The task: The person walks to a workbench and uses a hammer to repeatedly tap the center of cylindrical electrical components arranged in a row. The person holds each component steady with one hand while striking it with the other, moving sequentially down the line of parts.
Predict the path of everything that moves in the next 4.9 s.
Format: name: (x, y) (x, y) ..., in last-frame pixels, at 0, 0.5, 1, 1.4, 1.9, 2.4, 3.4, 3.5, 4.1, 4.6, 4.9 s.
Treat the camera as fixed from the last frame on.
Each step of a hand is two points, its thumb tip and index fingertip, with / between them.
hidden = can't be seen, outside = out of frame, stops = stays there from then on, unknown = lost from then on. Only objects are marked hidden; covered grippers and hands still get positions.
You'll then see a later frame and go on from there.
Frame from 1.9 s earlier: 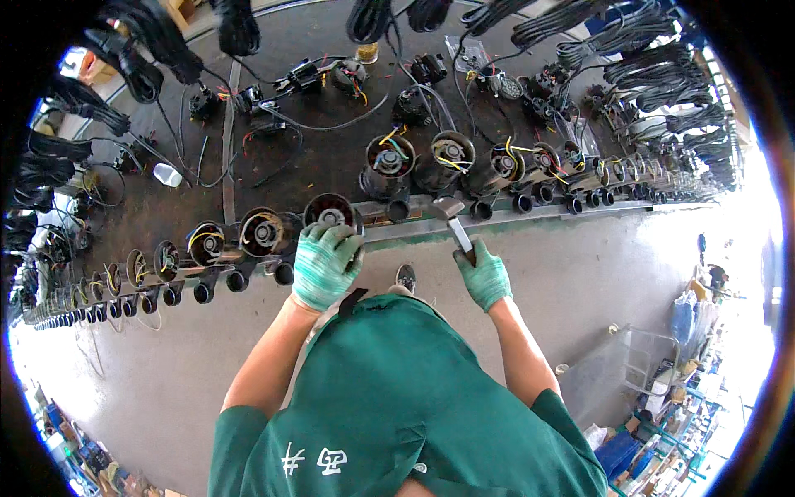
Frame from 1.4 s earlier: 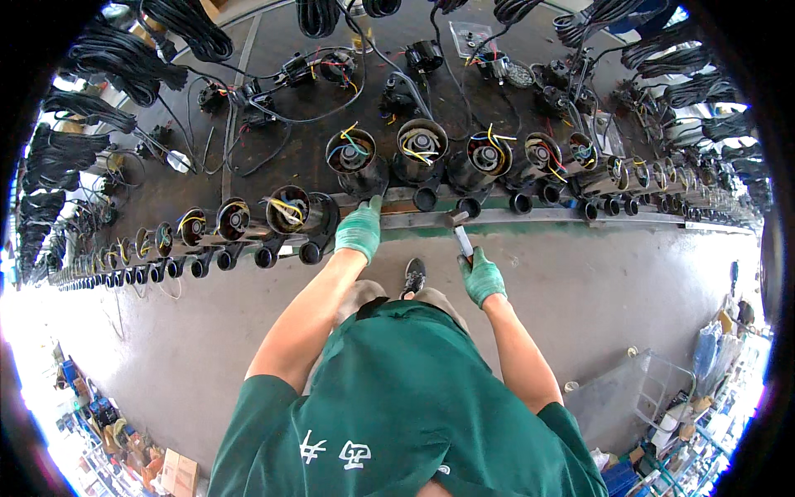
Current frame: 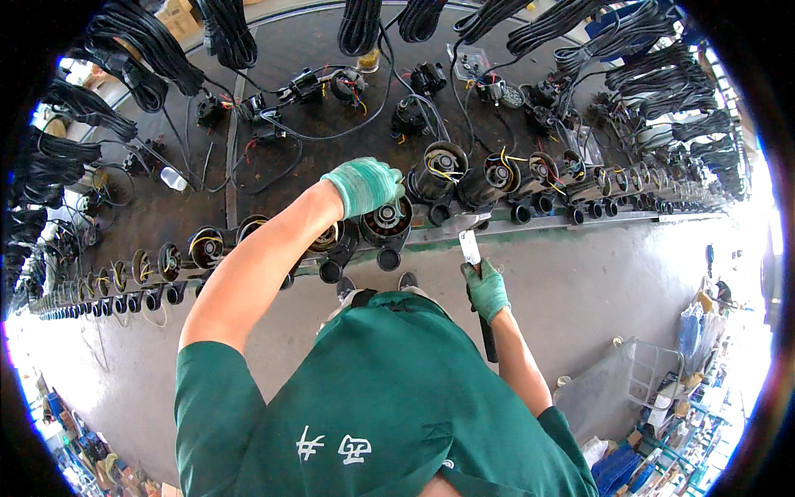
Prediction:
metal hammer with black grip: (470, 247) (417, 242) (432, 242) (446, 234) (445, 234) (435, 229) (429, 232) (428, 230) (523, 230) (536, 237) (528, 232)
cylindrical motor housing with yellow and white wires: (440, 170) (440, 170) (440, 170) (440, 170) (440, 170) (440, 170) (440, 170) (440, 170) (428, 169) (422, 215) (448, 212)
left hand: (386, 193)/(392, 189) (400, 189)/(404, 188) (394, 190)/(405, 181) (396, 191)/(400, 184) (389, 190)/(399, 182) (395, 186)/(399, 180) (331, 253)/(344, 211) (331, 252)/(343, 210) (438, 244)/(439, 228) (432, 274)/(429, 263) (438, 254)/(437, 230)
right hand: (464, 267)/(469, 273) (422, 274)/(435, 266) (426, 264)/(439, 257) (432, 259)/(446, 252) (429, 261)/(446, 244) (426, 257)/(443, 245) (424, 255)/(436, 252) (423, 255)/(435, 253) (520, 252)/(523, 257) (534, 258)/(535, 261) (525, 254)/(528, 258)

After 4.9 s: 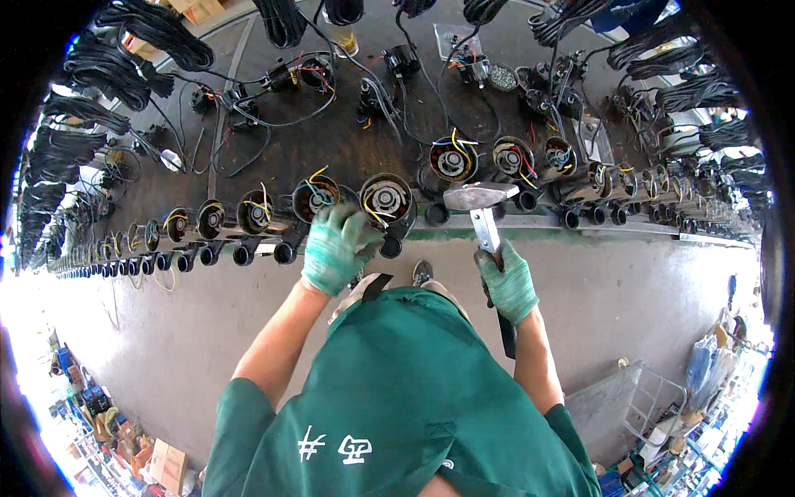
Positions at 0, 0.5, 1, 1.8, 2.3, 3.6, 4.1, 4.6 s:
metal hammer with black grip: (486, 230) (424, 222) (433, 217) (429, 218) (408, 225) (530, 246) (527, 244) (525, 242)
cylindrical motor housing with yellow and blue wires: (451, 163) (451, 163) (451, 163) (451, 163) (451, 163) (451, 163) (440, 202) (438, 197)
left hand: (376, 245)/(373, 220) (372, 223)/(383, 206) (367, 205)/(372, 192) (370, 201)/(372, 186) (368, 193)/(370, 185) (444, 242)/(448, 222) (422, 256)/(429, 250) (432, 255)/(429, 247)
right hand: (478, 255)/(485, 260) (427, 254)/(442, 249) (423, 252)/(441, 247) (428, 248)/(446, 241) (411, 257)/(429, 251) (520, 261)/(526, 266) (517, 257)/(524, 260) (515, 255)/(521, 256)

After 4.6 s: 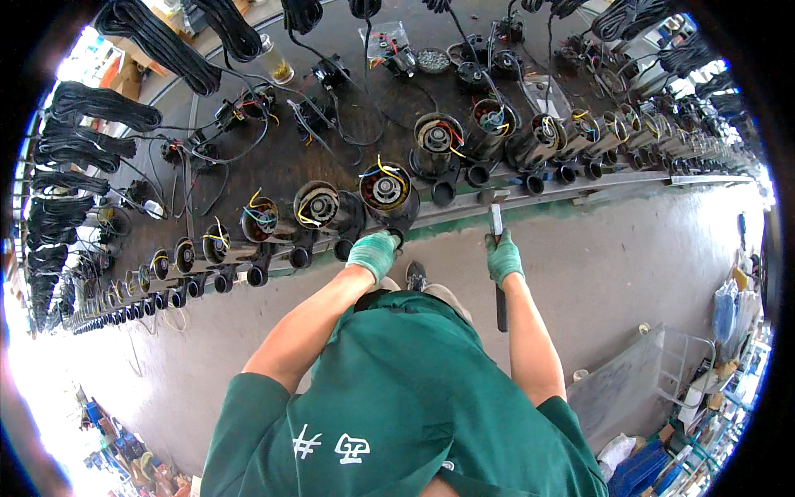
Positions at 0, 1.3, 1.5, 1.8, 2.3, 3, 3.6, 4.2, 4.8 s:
metal hammer with black grip: (497, 220) (426, 207) (426, 200) (433, 207) (427, 205) (427, 210) (530, 209) (523, 216) (527, 209)
cylindrical motor housing with yellow and blue wires: (389, 194) (373, 186) stops
cylindrical motor housing with red and yellow wires: (436, 143) (436, 143) (436, 143) (436, 143) (436, 143) (436, 143) (436, 143) (419, 174) (446, 176)
left hand: (397, 252)/(395, 245) (396, 166)/(397, 163) (394, 167)/(397, 162) (397, 167)/(401, 162) (395, 167)/(401, 161) (400, 164)/(403, 161) (428, 191)/(434, 180) (436, 231)/(438, 225) (436, 202)/(421, 175)
right hand: (488, 236)/(497, 235) (424, 234)/(443, 232) (420, 231)/(441, 231) (428, 235)/(447, 235) (424, 234)/(442, 228) (423, 237)/(442, 231) (524, 229)/(534, 229) stops

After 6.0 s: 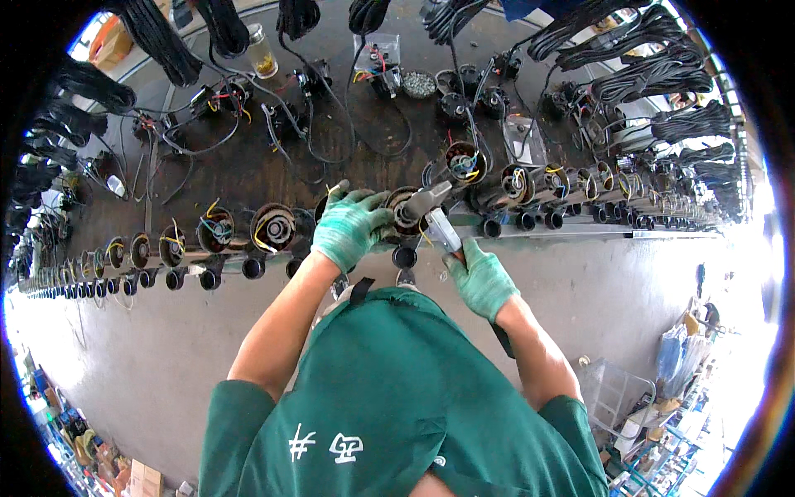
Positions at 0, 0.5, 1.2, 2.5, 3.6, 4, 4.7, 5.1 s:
metal hammer with black grip: (442, 230) (444, 227) (457, 236) (521, 249) (508, 252) (516, 256) (509, 239) (500, 233)
cylindrical motor housing with teal and yellow wires: (462, 164) (462, 164) (462, 164) (462, 164) (447, 214) (467, 212) stops
left hand: (386, 234)/(389, 219) (385, 233)/(389, 216) (387, 231)/(389, 214) (392, 225)/(393, 204) (456, 260)/(452, 252) (471, 235)/(469, 189) (454, 256)/(473, 242) (458, 258)/(471, 247)
right hand: (449, 262)/(461, 254) (450, 257)/(465, 249) (448, 261)/(464, 245) (510, 263)/(516, 269) (502, 262)/(506, 263) (509, 269)/(510, 274) (506, 263)/(515, 264) (499, 260)/(509, 257)

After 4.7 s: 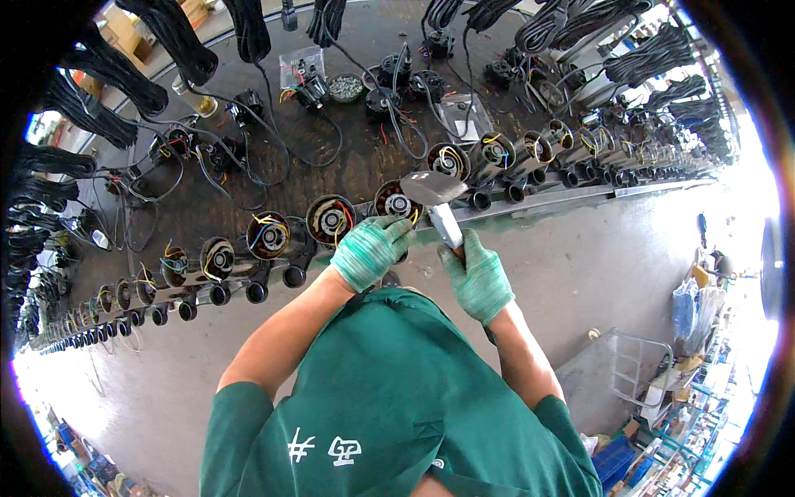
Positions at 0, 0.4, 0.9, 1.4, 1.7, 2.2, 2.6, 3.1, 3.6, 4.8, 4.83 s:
metal hammer with black grip: (445, 224) (435, 219) (450, 215) (439, 220) (445, 213) (457, 214) (439, 225) (461, 220) (511, 227) (513, 217) (513, 216)
cylindrical motor housing with yellow and white wires: (446, 164) (446, 164) (446, 164) (446, 164) (446, 164) (446, 164) (446, 164) (446, 164) (419, 174) (453, 193) (453, 193)
left hand: (395, 251)/(412, 234) (401, 253)/(412, 239) (399, 252)/(414, 238) (399, 252)/(413, 240) (398, 253)/(412, 240) (399, 253)/(411, 240) (401, 255)/(413, 240) (402, 250)/(412, 233) (435, 240)/(433, 225) (429, 178)/(424, 172) (427, 178)/(423, 173)
right hand: (444, 250)/(458, 249) (437, 247)/(452, 242) (445, 245)/(461, 240) (438, 247)/(454, 240) (445, 244)/(460, 235) (446, 242)/(461, 232) (439, 248)/(456, 240) (460, 243)/(470, 240) (511, 243)/(517, 245) (511, 236)/(512, 240) (513, 236)/(514, 239)

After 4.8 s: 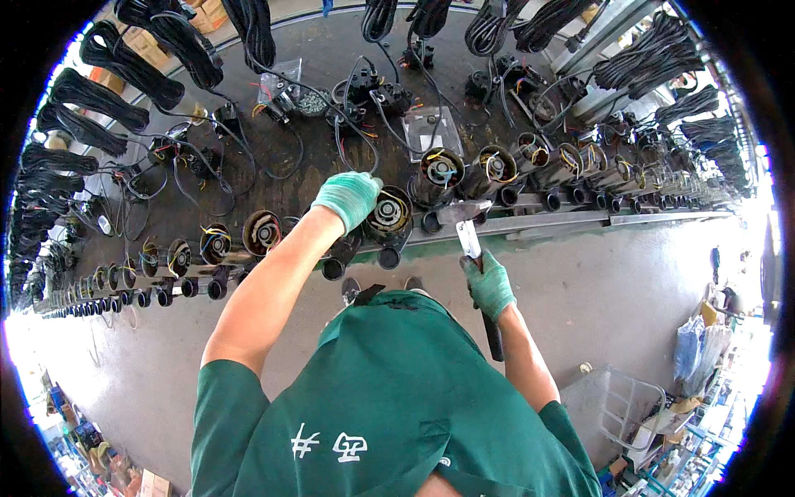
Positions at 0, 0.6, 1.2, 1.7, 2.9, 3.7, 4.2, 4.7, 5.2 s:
metal hammer with black grip: (468, 240) (421, 230) (444, 221) (440, 223) (484, 237) (524, 245) (524, 244) (516, 227) (489, 215)
cylindrical motor housing with blue and yellow wires: (437, 175) (437, 175) (437, 175) (437, 175) (437, 175) (414, 213) (443, 205) stops
left hand: (371, 196)/(369, 190) (380, 196)/(380, 193) (381, 194)/(381, 191) (384, 196)/(383, 191) (377, 192)/(386, 169) (429, 264)/(430, 258) (458, 224)/(447, 201) (444, 236)/(443, 229) (444, 238)/(448, 227)
right hand: (463, 262)/(468, 265) (425, 259)/(437, 251) (436, 250)/(451, 244) (429, 253)/(446, 242) (482, 259)/(493, 255) (518, 259)/(522, 258) (517, 257)/(520, 260) (517, 251)/(520, 251) (496, 242)/(505, 239)

